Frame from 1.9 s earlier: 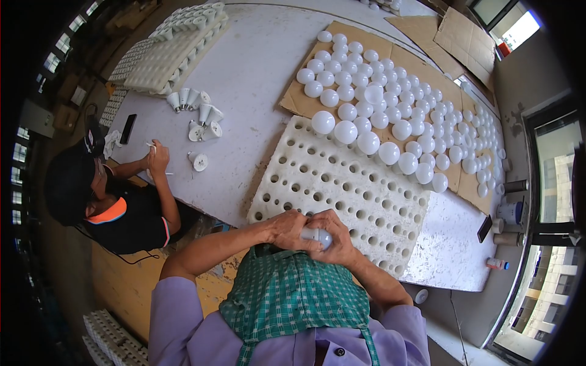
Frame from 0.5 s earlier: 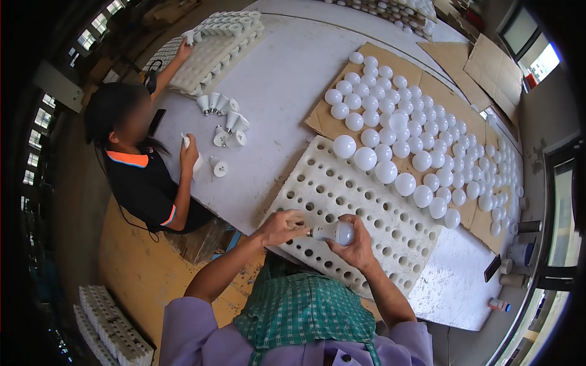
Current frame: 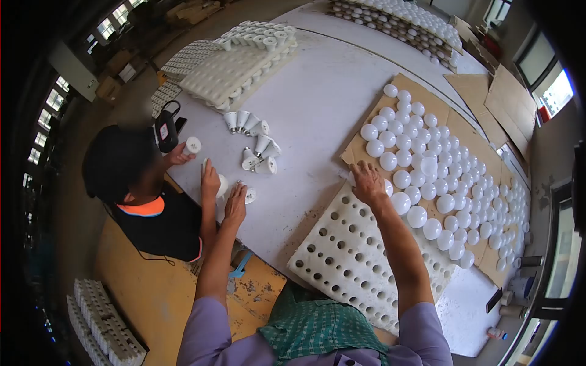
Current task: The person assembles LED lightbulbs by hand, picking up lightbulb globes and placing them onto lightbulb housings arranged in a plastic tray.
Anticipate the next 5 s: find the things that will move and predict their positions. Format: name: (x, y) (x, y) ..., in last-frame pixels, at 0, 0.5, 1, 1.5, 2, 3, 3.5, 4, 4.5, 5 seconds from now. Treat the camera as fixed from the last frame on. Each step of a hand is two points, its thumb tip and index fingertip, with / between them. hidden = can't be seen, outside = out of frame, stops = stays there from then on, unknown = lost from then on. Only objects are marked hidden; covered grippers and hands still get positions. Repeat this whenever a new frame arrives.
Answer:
white perforated tray: (366, 261) (378, 265) (380, 266) (395, 272) stops
assembled white LED bulb: (383, 189) (369, 190) stops
white bulb housing: (247, 195) (264, 194) (311, 239) (337, 266) (350, 278) (453, 328) (436, 345) (428, 351) (441, 350) (482, 292)
frosted bulb globe: hidden hidden hidden hidden (502, 244) (452, 311) (425, 324) (412, 330) (415, 337) (476, 290)
left hand: (239, 201)/(243, 187) (255, 201)/(256, 190) (297, 238)/(302, 233) (320, 268)/(321, 257) (332, 284)/(326, 269) (416, 328)/(420, 312) (405, 338)/(406, 324) (400, 343)/(395, 329) (406, 347)/(400, 332) (371, 284)/(365, 275)
right hand: (356, 187)/(353, 166) (364, 271)/(374, 246) (433, 297)/(432, 295) (483, 285)/(489, 282) (492, 256)/(506, 241) (451, 321)/(454, 296) (414, 338)/(428, 311) (401, 342)/(413, 316) (406, 340)/(417, 331) (469, 290)/(484, 282)

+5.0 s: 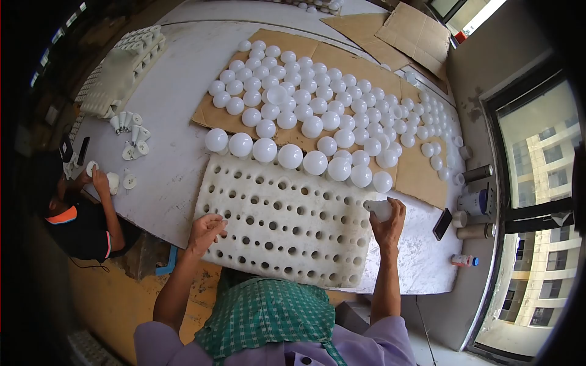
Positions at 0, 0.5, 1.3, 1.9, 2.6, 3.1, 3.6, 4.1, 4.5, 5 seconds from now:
white bulb housing: (129, 181) (129, 181) (145, 168) (178, 190) (233, 253) (229, 264) (232, 269) (258, 260) (343, 194) hidden
frosted bulb globe: hidden (389, 158) (397, 200) (309, 217) (282, 249) (266, 257) (267, 263) (278, 256) (357, 197) (356, 196)
left hand: (226, 226)/(223, 220) (193, 213)/(189, 206) (142, 184)/(143, 173) (200, 211)/(203, 192) (259, 268)/(261, 250) (254, 276)/(250, 256) (263, 273)/(254, 258) (273, 266)/(263, 261) (232, 230)/(231, 220) (160, 187)/(156, 179)
right hand: (373, 214)/(390, 199) (390, 165)/(401, 150) (400, 201)/(410, 189) (301, 241)/(312, 203) (276, 272)/(277, 232) (260, 277)/(258, 236) (258, 268)/(255, 246) (266, 264)/(269, 245) (346, 201)/(356, 187) (342, 142)/(355, 125)

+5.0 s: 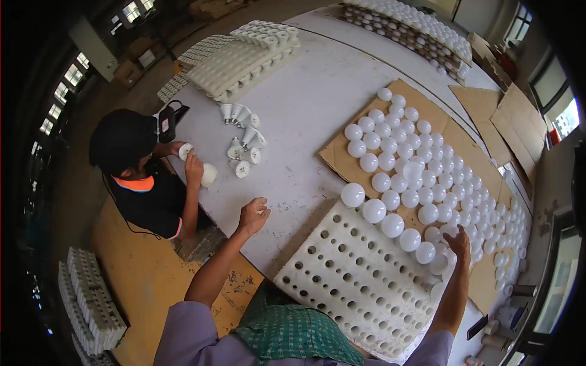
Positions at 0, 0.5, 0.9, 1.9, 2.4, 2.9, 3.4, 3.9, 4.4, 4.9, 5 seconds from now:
white bulb housing: (242, 168) (244, 175) (270, 218) (318, 308) (318, 318) (354, 301) hidden hidden hidden hidden hidden
frosted bulb globe: (450, 232) (462, 238) (389, 272) (340, 300) (336, 314) (370, 297) (428, 278) stops
white bulb housing: hidden hidden hidden (238, 168) (238, 168) (238, 168) (238, 168) (238, 168) (260, 202) (329, 287) (333, 296)
frosted bulb globe: hidden hidden hidden hidden hidden hidden hidden (423, 213) (422, 245) (363, 300) (359, 307)
left hand: (268, 212)/(265, 201) (235, 175)/(237, 162) (275, 229)/(272, 215) (315, 323)/(317, 307) (315, 336)/(319, 315) (324, 303)/(329, 285) (281, 246)/(281, 239) (229, 178)/(228, 161) (257, 207)/(257, 191) (323, 304)/(333, 288) (328, 313)/(336, 298)
right hand: (445, 237)/(460, 224) (452, 247)/(466, 235) (374, 292)/(393, 260) (321, 327)/(335, 294) (315, 327)/(324, 314) (357, 310)/(377, 298) (434, 265)/(447, 255) (418, 218)/(429, 200) (421, 257)/(428, 229) (343, 316)/(364, 287) (340, 321)/(360, 292)

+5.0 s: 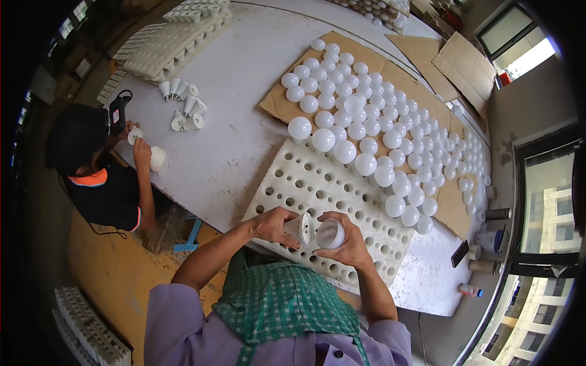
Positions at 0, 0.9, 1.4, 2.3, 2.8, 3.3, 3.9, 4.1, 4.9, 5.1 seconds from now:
white bulb housing: (299, 228) (299, 247) (337, 211) hidden hidden hidden hidden hidden hidden hidden
frosted bulb globe: (330, 234) (312, 253) (355, 218) hidden hidden (378, 194) stops
white bulb housing: hidden (180, 140) (180, 140) (175, 135) (219, 158) (272, 213) (273, 259) (266, 262) (321, 184) hidden
frosted bulb globe: hidden hidden hidden (370, 145) (360, 182) (333, 227) (315, 240) (310, 242) (353, 205) (355, 186)
left hand: (299, 248)/(303, 232) (299, 264)/(298, 243) (284, 219)/(282, 200) (174, 154)/(174, 139) (221, 177)/(221, 158) (298, 236)/(303, 223) (294, 256)/(294, 240) (292, 258)/(290, 243) (284, 217)/(280, 200) (259, 200)/(255, 186)
right hand: (315, 254)/(325, 217) (297, 259)/(301, 237) (340, 227)/(354, 204) (361, 148)/(369, 132) (359, 188)/(359, 165) (320, 245)/(330, 209) (303, 261)/(307, 221) (299, 265)/(302, 225) (342, 212)/(353, 190) (351, 197)/(353, 173)

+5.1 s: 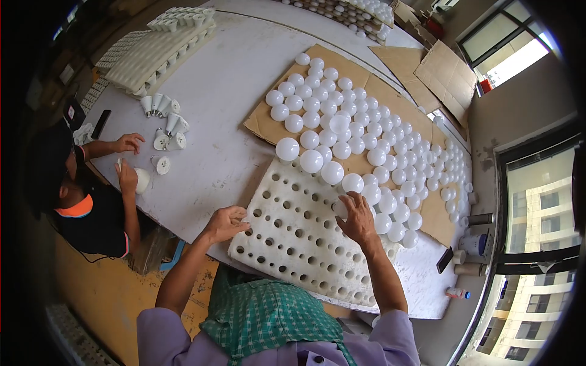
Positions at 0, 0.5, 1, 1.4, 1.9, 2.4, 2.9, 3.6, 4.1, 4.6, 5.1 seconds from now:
white bulb housing: (161, 165) (159, 148) (182, 162) (226, 199) (290, 276) (286, 292) (292, 301) (288, 247) hidden hidden hidden
frosted bulb globe: hidden (386, 176) (389, 178) (345, 223) (316, 255) (302, 264) (308, 272) (316, 235) (323, 191) stops
white bulb housing: hidden hidden hidden hidden hidden hidden hidden hidden (152, 164) (158, 160) (187, 172)
frosted bulb globe: hidden hidden hidden hidden hidden hidden hidden hidden hidden (336, 123) (312, 247)
left hand: (248, 226)/(243, 211) (161, 170)/(155, 153) (180, 182)/(176, 163) (234, 217)/(233, 203) (289, 278)/(293, 259) (284, 289)/(283, 269) (296, 294)/(293, 278) (276, 251)/(276, 233) (216, 210)/(214, 199) (152, 174)/(151, 156) (184, 184)/(180, 165)
right hand: (340, 219)/(342, 197) (376, 173)/(387, 165) (389, 173)/(391, 157) (345, 239)/(345, 202) (307, 281)/(310, 246) (296, 294)/(296, 253) (292, 285)/(297, 267) (299, 250)/(313, 224) (323, 180)/(330, 164) (334, 130)/(335, 109) (306, 255)/(311, 234)

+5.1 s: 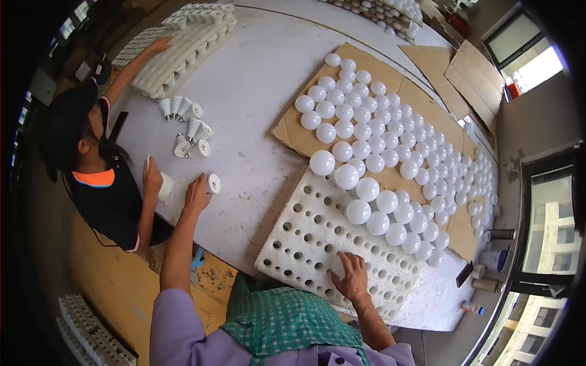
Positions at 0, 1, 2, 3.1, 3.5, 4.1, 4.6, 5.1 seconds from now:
white bulb housing: (211, 184) (315, 302) (310, 317) hidden hidden hidden hidden hidden
frosted bulb globe: (341, 267) (337, 290) (325, 305) hidden hidden (336, 199) stops
white bulb housing: (202, 147) (202, 147) (202, 147) (202, 147) (200, 149) (237, 189) (325, 278) (322, 291)
frosted bulb globe: hidden hidden hidden (374, 162) (377, 159) (407, 226) (357, 283) (342, 295)
left hand: (209, 194)/(203, 174) (314, 308)/(314, 291) (311, 320)/(310, 298) (184, 173)/(178, 155) (191, 164)/(189, 144) (245, 200)/(241, 185) (326, 302)/(331, 281) (324, 314)/(321, 291)
right hand: (334, 274)/(341, 254) (328, 310)/(334, 277) (310, 313)/(315, 301) (377, 170)/(374, 154) (376, 170)/(383, 148) (408, 239)/(409, 209) (341, 304)/(355, 270) (330, 314)/(337, 280)

